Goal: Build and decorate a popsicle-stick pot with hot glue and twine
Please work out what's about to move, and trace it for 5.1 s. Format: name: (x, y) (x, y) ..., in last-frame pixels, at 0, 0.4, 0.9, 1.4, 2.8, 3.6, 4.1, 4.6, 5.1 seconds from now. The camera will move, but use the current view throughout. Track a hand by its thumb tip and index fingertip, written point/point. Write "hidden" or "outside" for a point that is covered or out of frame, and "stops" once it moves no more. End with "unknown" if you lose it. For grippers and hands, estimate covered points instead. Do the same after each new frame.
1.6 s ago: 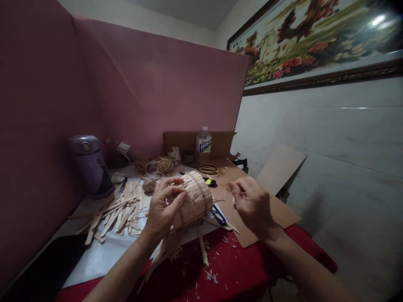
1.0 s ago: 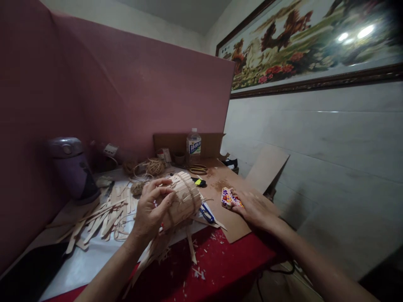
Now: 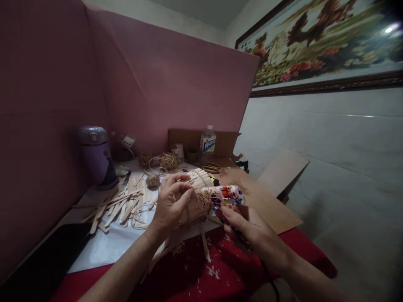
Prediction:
floral hot glue gun: (225, 197) (223, 198) (223, 199) (224, 199) (223, 197) (241, 199) (249, 200) stops

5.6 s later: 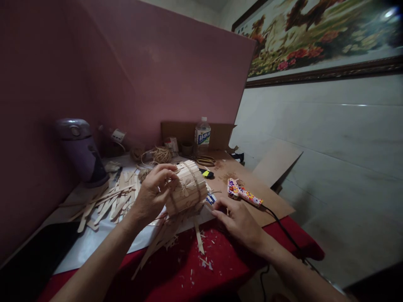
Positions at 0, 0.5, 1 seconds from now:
wooden popsicle stick: (199, 237) (199, 247) (209, 184)
right hand: (215, 210)/(214, 214) (195, 236)/(199, 238) (209, 188)/(209, 191)

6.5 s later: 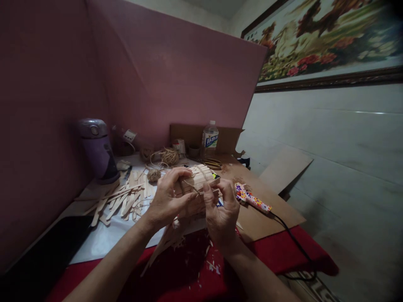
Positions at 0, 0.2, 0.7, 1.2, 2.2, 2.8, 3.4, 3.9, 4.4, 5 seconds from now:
wooden popsicle stick: (213, 184) (214, 185) (223, 179) (202, 186) (201, 194) (206, 189) (205, 187) (206, 186) (203, 187) (208, 187)
left hand: (195, 192)/(192, 178) (195, 192)/(192, 178) (196, 195)/(192, 173) (196, 197)/(190, 171) (190, 184)/(190, 183) (189, 186)/(196, 183) (191, 187)/(198, 185) (196, 190)/(199, 188) (192, 187)/(198, 186) (194, 193)/(197, 183)
right hand: (208, 187)/(208, 190) (209, 187)/(209, 190) (219, 181)/(218, 184) (201, 187)/(194, 185) (204, 194)/(198, 194) (207, 192)/(202, 190) (208, 189)/(198, 187) (207, 188)/(200, 187) (207, 192)/(195, 184) (209, 190)/(202, 188)

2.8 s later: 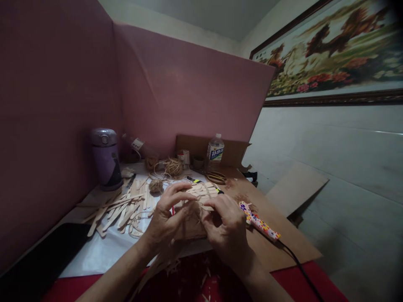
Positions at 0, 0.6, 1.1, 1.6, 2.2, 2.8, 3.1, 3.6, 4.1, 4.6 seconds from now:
wooden popsicle stick: (207, 208) (206, 206) (207, 205) (205, 206) (209, 206) (211, 207) (215, 204) (216, 200) (217, 201) (214, 204)
left hand: (190, 203)/(197, 200) (192, 205)/(199, 203) (197, 209)/(200, 207) (193, 205)/(199, 204) (195, 211)/(198, 201) (192, 206)/(193, 208) (193, 207)/(195, 208) (189, 203)/(193, 204) (194, 210)/(205, 208) (191, 211)/(203, 204)
right hand: (208, 211)/(203, 209) (209, 208)/(199, 205) (208, 207)/(201, 206) (208, 211)/(196, 201) (210, 209)/(204, 207) (211, 208)/(204, 206) (212, 204)/(207, 203) (211, 200)/(210, 198) (213, 199)/(210, 198) (206, 207)/(205, 204)

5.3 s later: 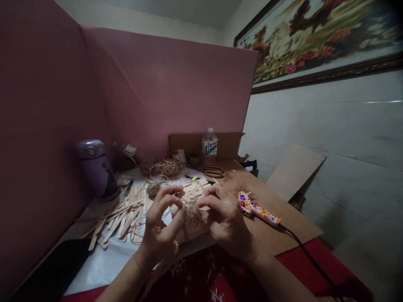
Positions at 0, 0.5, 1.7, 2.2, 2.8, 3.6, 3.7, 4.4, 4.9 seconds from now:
wooden popsicle stick: (204, 209) (197, 222) (207, 207) (203, 210) (201, 212) (201, 208) (200, 209) (201, 208) (200, 219)
left hand: (183, 208)/(184, 210) (186, 209)/(186, 212) (185, 207)/(185, 211) (185, 208)/(187, 208) (185, 211)/(191, 209) (187, 209)/(192, 208) (186, 210)/(193, 207) (184, 215)/(194, 213) (181, 216)/(194, 210)
right hand: (204, 210)/(197, 209) (204, 220)/(190, 214) (210, 209)/(197, 204) (206, 212)/(193, 207) (205, 210)/(192, 207) (201, 212)/(194, 207) (203, 212)/(195, 207) (204, 211)/(195, 207) (207, 216)/(193, 210)

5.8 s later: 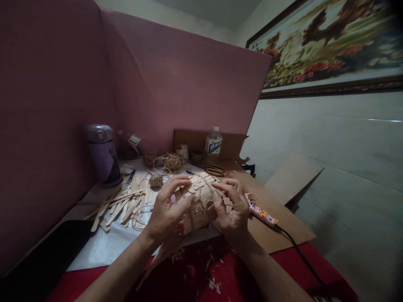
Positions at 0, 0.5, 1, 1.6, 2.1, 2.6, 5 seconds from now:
popsicle-stick pot wrapped with twine: (197, 202) (198, 201) (200, 204) (200, 206) (198, 203) (195, 200) (208, 173)
left hand: (191, 195)/(193, 187) (194, 196)/(196, 187) (196, 199)/(198, 189) (197, 198)/(190, 181) (191, 192)/(179, 177) (182, 184)/(174, 178) (244, 189)/(252, 175)
right hand: (217, 197)/(211, 186) (205, 197)/(212, 181) (204, 197)/(213, 178) (203, 200)/(212, 179) (216, 181)/(212, 187) (212, 185)/(210, 192) unknown

